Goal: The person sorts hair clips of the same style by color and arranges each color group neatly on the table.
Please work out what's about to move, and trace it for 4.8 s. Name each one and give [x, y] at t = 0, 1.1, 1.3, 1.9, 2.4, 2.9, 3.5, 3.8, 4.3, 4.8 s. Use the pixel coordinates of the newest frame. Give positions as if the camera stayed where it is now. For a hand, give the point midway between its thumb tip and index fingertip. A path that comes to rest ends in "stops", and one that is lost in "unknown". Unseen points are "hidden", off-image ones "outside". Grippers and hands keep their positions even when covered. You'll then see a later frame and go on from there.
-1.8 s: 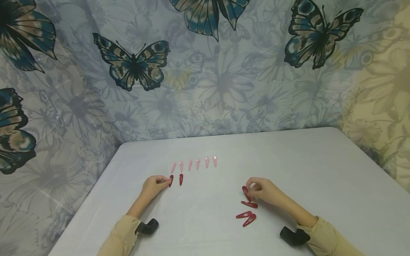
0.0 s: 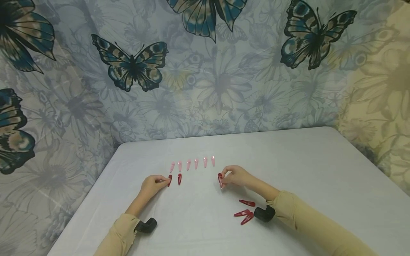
red hair clip: [220, 181] [193, 173] [192, 176] [187, 175] stops
right hand: [227, 181] [201, 174] [199, 176] [194, 175] [193, 177] stops

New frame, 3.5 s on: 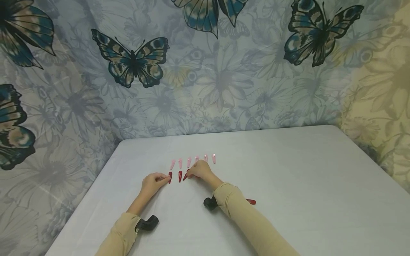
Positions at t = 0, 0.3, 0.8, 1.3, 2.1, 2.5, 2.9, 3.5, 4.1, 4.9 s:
right hand: [194, 176] [193, 175] [194, 177] [195, 177] [214, 169] [231, 168] [242, 171] [255, 184] [261, 193] [261, 203]

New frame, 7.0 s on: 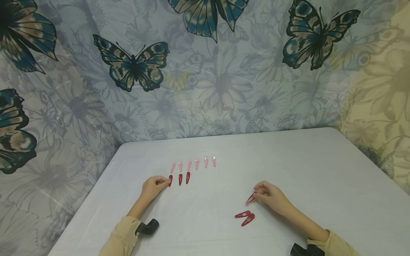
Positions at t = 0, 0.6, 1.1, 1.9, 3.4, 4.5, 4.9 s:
red hair clip: [252, 198] [253, 198] [254, 194] [244, 185] hidden [196, 176] [197, 176]
right hand: [260, 194] [259, 192] [258, 189] [248, 182] unknown

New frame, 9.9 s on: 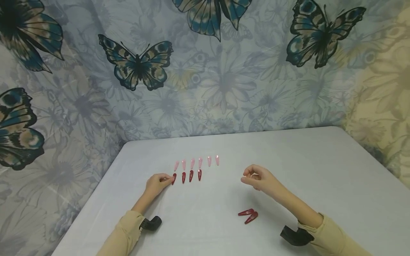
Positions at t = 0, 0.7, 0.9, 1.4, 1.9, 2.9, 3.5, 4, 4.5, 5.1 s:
red hair clip: [246, 212] [246, 212] [246, 212] [246, 212] [246, 213] [246, 211] [248, 205] [253, 203] [255, 203] [252, 201]
right hand: [248, 179] [255, 197] [257, 202] [256, 212] [257, 214] [257, 210] [256, 202] [254, 198] [255, 199] [257, 200]

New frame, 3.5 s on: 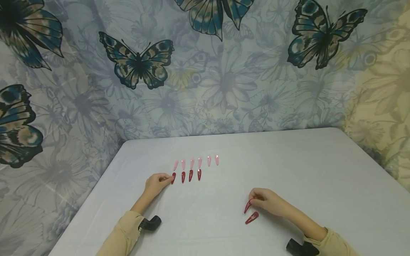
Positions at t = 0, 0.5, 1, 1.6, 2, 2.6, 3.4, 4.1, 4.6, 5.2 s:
red hair clip: [248, 206] [253, 204] [255, 204] [253, 201] [251, 200] [243, 189] [225, 177] [215, 173] [210, 172] [208, 172]
right hand: [256, 202] [254, 198] [255, 199] [257, 200] [256, 200] [248, 189] [231, 177] [221, 172] [216, 171] [215, 172]

